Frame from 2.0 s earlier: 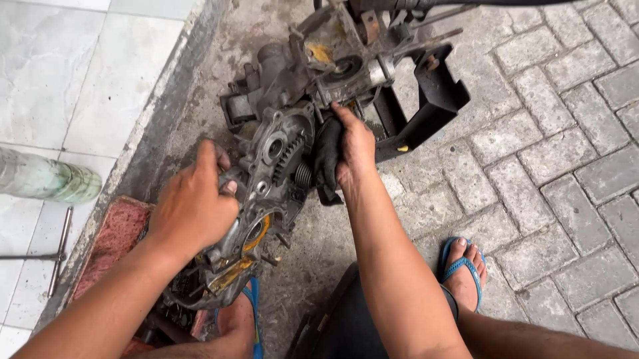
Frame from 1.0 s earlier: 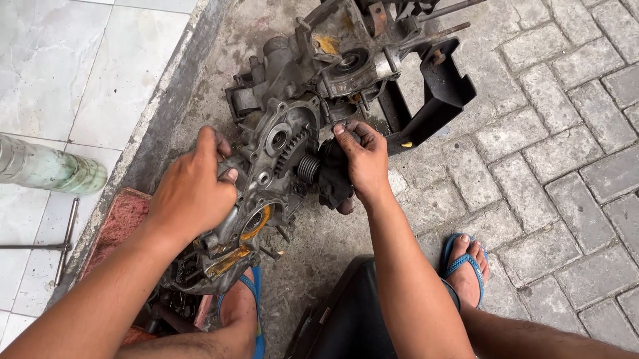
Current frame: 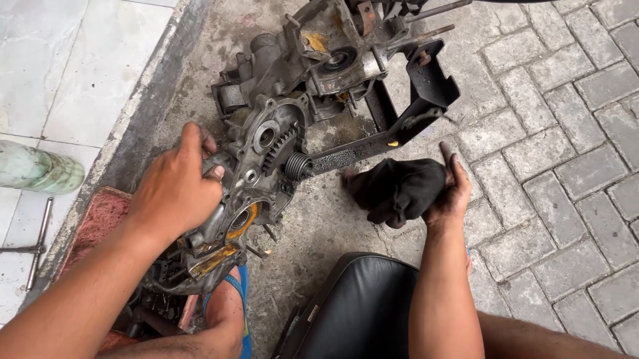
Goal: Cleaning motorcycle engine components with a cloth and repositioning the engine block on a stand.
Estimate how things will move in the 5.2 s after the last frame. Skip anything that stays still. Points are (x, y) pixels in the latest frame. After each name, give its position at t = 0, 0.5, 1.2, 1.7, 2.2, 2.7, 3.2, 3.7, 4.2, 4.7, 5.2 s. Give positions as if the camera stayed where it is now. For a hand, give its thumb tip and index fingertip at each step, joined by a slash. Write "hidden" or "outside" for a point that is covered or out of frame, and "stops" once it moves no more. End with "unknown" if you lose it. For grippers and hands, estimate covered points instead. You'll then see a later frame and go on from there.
dark cleaning rag: (397, 189) (356, 173) (357, 148) (361, 148) (408, 205) (377, 142) (351, 133) (356, 119) (378, 152) (359, 161) (355, 143)
left hand: (215, 184)/(210, 163) (219, 183)/(213, 163) (219, 182)/(214, 160) (218, 184)/(214, 161) (218, 181)/(212, 160) (201, 190)/(210, 158) (202, 187)/(208, 160) (199, 191)/(211, 158) (213, 186)/(210, 163) (219, 184)/(212, 164) (207, 184)/(211, 160)
right hand: (452, 157)/(440, 148) (367, 107)/(367, 101) (354, 92)/(357, 88) (357, 95)/(354, 91) (427, 180)/(453, 181) (403, 127)/(404, 117) (366, 121)/(364, 111) (327, 134)/(342, 98) (407, 129)/(396, 127) (398, 130)/(399, 127) (366, 133)/(381, 109)

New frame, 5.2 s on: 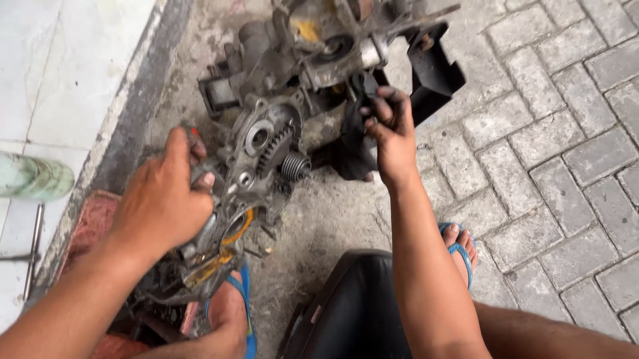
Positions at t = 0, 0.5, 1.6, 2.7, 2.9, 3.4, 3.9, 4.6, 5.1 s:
dark cleaning rag: (355, 135) (348, 124) (354, 125) (305, 147) (273, 159) (346, 218) (299, 251) (314, 175) (233, 197)
crankcase half with gear and orange bearing: (235, 197) (237, 190) (239, 194) (221, 218) (224, 210) (225, 202) (226, 201) (225, 192) (211, 187)
left hand: (198, 189)/(200, 162) (196, 190)/(202, 159) (215, 188)/(205, 166) (212, 202)/(201, 176) (202, 194)/(201, 169) (178, 194)/(187, 161) (193, 190)/(190, 163) (190, 182)/(177, 153) (191, 178)/(172, 152)
right hand: (367, 124)/(382, 96) (369, 107)/(366, 110) (358, 146)/(370, 119) (303, 170)/(305, 162) (260, 189)/(278, 154) (336, 212)/(329, 192) (312, 237)/(319, 234) (319, 191)/(318, 168) (223, 225)/(231, 208)

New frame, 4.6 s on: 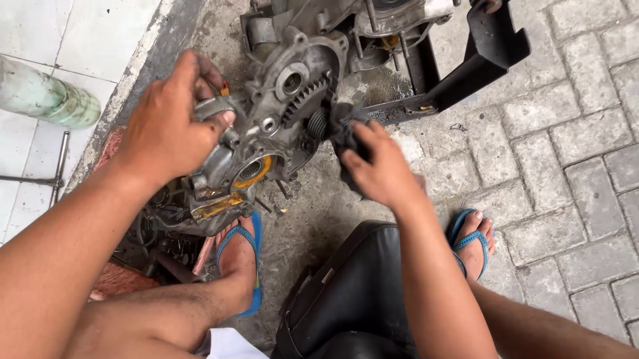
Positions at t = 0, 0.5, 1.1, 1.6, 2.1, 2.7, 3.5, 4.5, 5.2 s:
dark cleaning rag: (346, 138) (267, 144) (254, 162) (344, 161) (339, 115) (293, 100) (304, 67) (361, 94) (353, 66)
crankcase half with gear and orange bearing: (258, 140) (245, 132) (235, 144) (242, 150) (194, 162) (197, 135) (206, 128) stops
left hand: (224, 123)/(216, 90) (226, 120)/(210, 88) (206, 129)/(192, 95) (205, 141)/(197, 110) (135, 170)/(133, 148) (137, 128)/(135, 121) (147, 117)/(145, 109) (146, 122)/(146, 120) (147, 114)/(147, 110)
right hand: (351, 154)/(351, 132) (254, 172)/(263, 156) (252, 210)/(248, 184) (370, 148)/(364, 129) (335, 121)/(352, 88) (311, 67)/(306, 72) (291, 98)/(300, 63) (349, 105)/(363, 91) (307, 75)/(310, 47)

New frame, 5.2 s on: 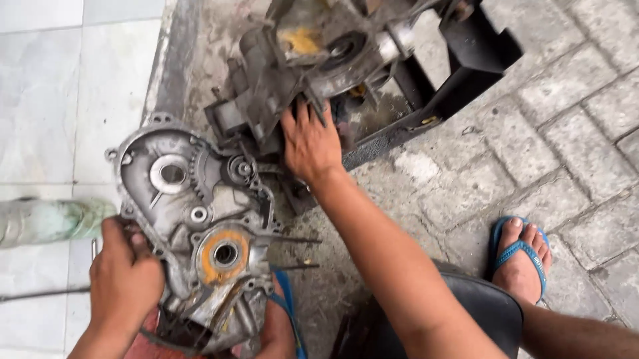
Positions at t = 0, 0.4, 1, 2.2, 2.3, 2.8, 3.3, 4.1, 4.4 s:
dark cleaning rag: (334, 112) (341, 126) (314, 183) (396, 73) (382, 62) (411, 149) (423, 28) (416, 91) (401, 53)
crankcase half with gear and orange bearing: (198, 227) (199, 230) (200, 233) (203, 238) stops
left hand: (134, 239)/(136, 230) (140, 244)/(140, 238) (140, 250)/(138, 241) (152, 278)/(138, 238) (151, 277)/(137, 239) (154, 272)/(146, 240) (145, 268)/(138, 241) (150, 281)/(140, 244) (147, 277)/(141, 246)
right hand: (290, 135)/(286, 107) (287, 129)/(280, 117) (337, 171)/(345, 165) (414, 55)/(432, 25) (385, 70)/(392, 40) (430, 122)/(426, 124) (387, 66)/(410, 23) (425, 80)/(428, 59) (382, 74)/(404, 26)

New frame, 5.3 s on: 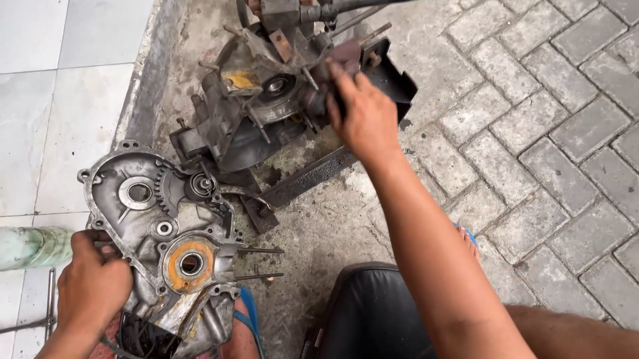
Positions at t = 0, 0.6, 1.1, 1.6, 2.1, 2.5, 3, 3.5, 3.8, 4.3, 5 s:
dark cleaning rag: (332, 78) (335, 103) (351, 95) (339, 187) (328, 190) (265, 156) (281, 143) (280, 235) (288, 226) (295, 166) (283, 201)
crankcase half with gear and orange bearing: (165, 242) (166, 244) (164, 244) (165, 238) (165, 243) (164, 246) (160, 245) (159, 255) (158, 252) (163, 245) (160, 245)
left hand: (113, 274)/(106, 248) (111, 275)/(105, 248) (103, 257)/(103, 248) (105, 255)/(100, 248) (114, 273)/(109, 246) (112, 277)/(108, 246) (105, 284)/(102, 254) (112, 279)/(99, 245) (116, 253)/(105, 246) (116, 265)/(106, 240) (107, 265)/(107, 245)
right hand: (326, 93)/(332, 60) (333, 110)/(350, 81) (334, 111)/(340, 87) (356, 175)/(349, 162) (332, 185)/(329, 183) (255, 179)/(262, 153) (261, 180)/(261, 147) (295, 220)/(300, 232) (286, 215)/(292, 210) (285, 176)/(303, 153) (287, 197)/(294, 188)

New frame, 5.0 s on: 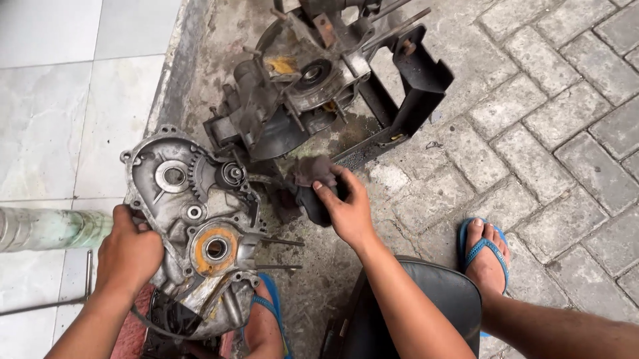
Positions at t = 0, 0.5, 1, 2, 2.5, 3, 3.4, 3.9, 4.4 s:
dark cleaning rag: (312, 187) (301, 133) (272, 125) (265, 122) (253, 143) (294, 125) (289, 196) (272, 170) (296, 203)
crankcase half with gear and orange bearing: (194, 226) (194, 226) (194, 228) (195, 229) (195, 232) (188, 234) (181, 240) (186, 236) (182, 234)
left hand: (147, 243)/(145, 225) (155, 242)/(144, 219) (155, 246)/(145, 218) (150, 236)/(142, 224) (160, 242)/(149, 224) (145, 239)/(145, 225) (146, 252)/(131, 216) (150, 254)/(137, 217) (143, 256)/(131, 216)
right hand: (316, 183)/(322, 175) (294, 141)/(310, 128) (272, 137)/(292, 118) (263, 134)/(280, 111) (241, 156)/(259, 129) (245, 172)/(270, 167) (282, 226)/(297, 222) (261, 174)/(275, 161) (292, 202)/(303, 195)

